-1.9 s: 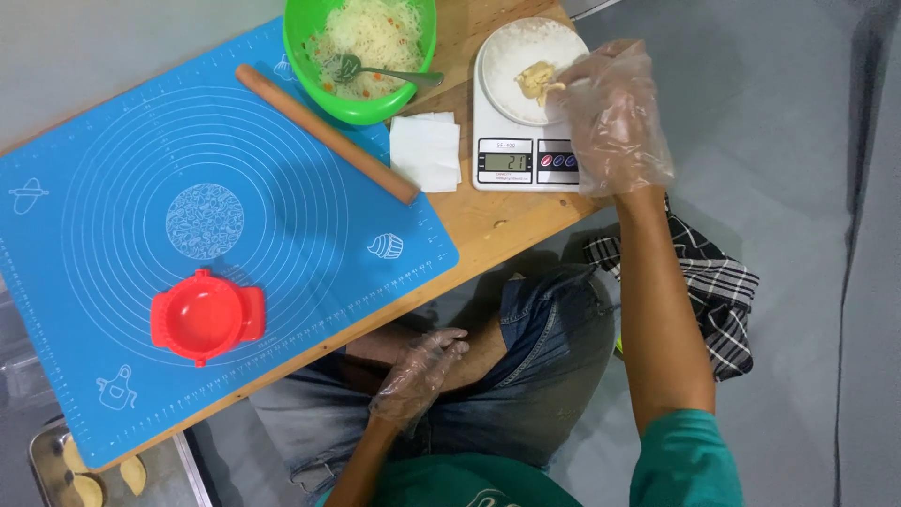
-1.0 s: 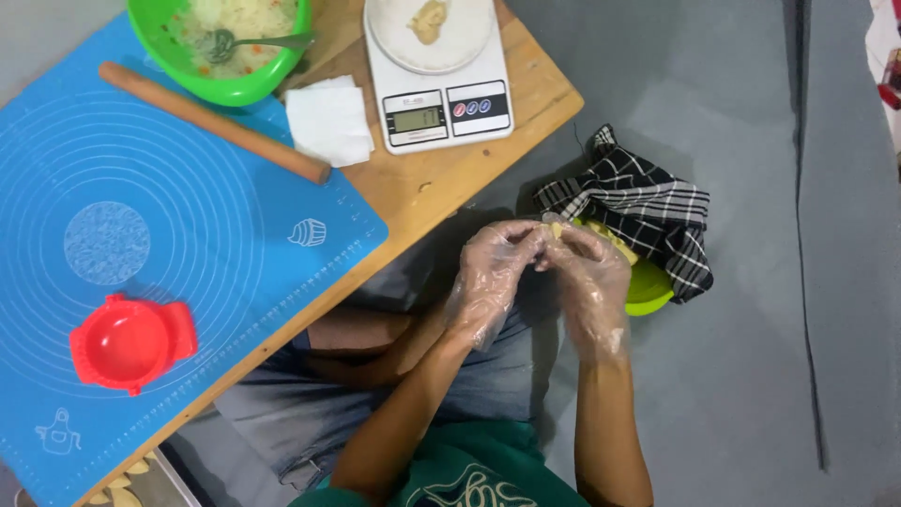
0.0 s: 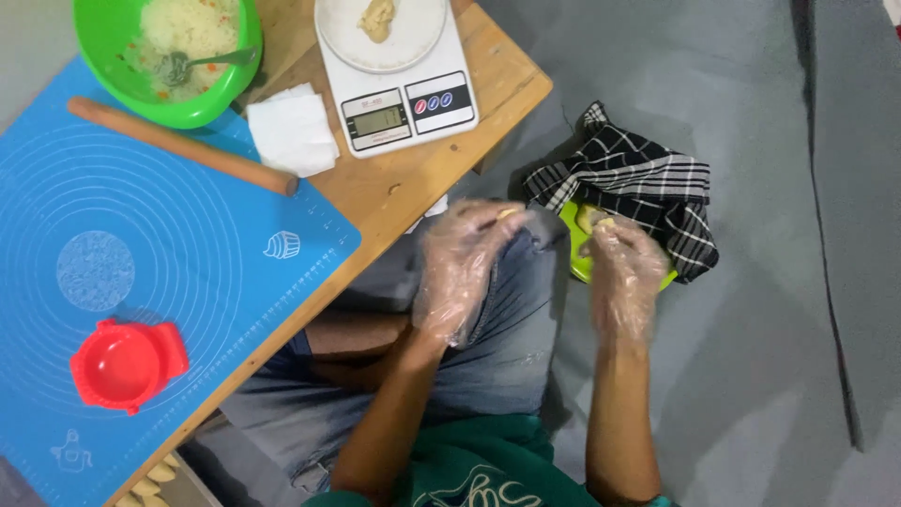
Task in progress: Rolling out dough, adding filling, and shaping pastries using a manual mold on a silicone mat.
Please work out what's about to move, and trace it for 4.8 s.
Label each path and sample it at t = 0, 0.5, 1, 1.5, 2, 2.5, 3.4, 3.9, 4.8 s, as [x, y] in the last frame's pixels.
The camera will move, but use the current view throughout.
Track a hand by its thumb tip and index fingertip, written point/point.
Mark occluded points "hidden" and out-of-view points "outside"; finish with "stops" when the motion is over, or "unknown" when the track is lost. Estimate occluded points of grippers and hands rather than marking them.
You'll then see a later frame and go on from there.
small dough piece: [507, 214] [403, 19] [392, 16] stops
black and white checkered cloth: [632, 183] [632, 183] [632, 183] [632, 183] [614, 170] [627, 166] [621, 198] [617, 192] [533, 262]
left hand: [515, 215]/[512, 208] [399, 24]/[391, 7] [389, 93]/[366, 63] [495, 247]/[507, 234] [549, 229]/[552, 212] [582, 158]/[596, 148] [542, 192]/[542, 182] [564, 197]/[570, 192] [357, 349]/[355, 336]
right hand: [594, 228]/[604, 233] [616, 254]/[624, 244] [617, 256]/[617, 251] [616, 244]/[623, 235] [679, 193]/[681, 137] [675, 200]/[682, 207] [598, 326]/[603, 313] [633, 241]/[679, 248] [499, 145]/[494, 118]

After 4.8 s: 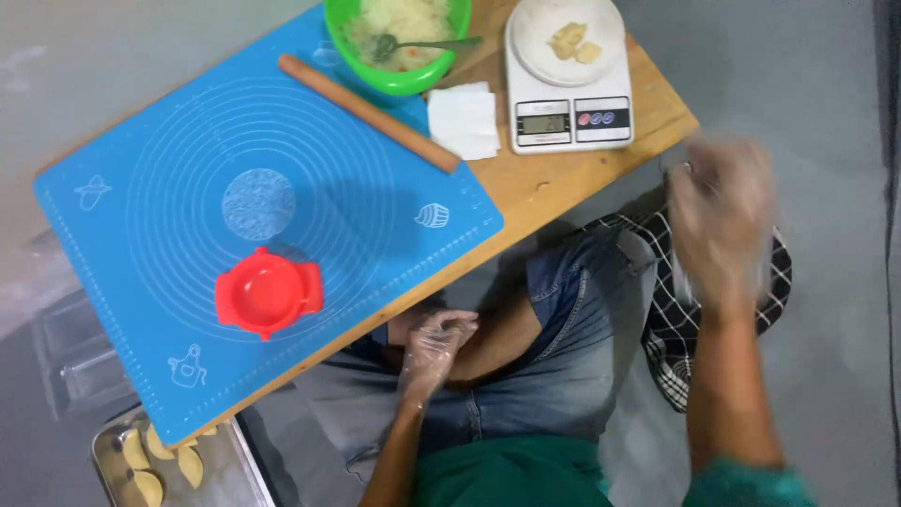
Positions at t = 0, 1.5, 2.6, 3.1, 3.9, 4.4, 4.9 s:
pale yellow dough portion: [567, 39] [606, 5] [181, 125] [193, 128] [195, 145] [177, 142] [172, 136]
left hand: [468, 330]/[470, 317] [434, 327]/[436, 314] [145, 141]/[174, 134] [160, 143]/[168, 133] [136, 138]/[153, 144] [153, 148]/[161, 157] [77, 131]/[146, 160]
right hand: [680, 174]/[689, 152] [592, 12]/outside [146, 129]/[149, 128] [157, 153]/[164, 117] [187, 174]/[179, 136] [176, 167]/[165, 127] [177, 150]/[172, 135]

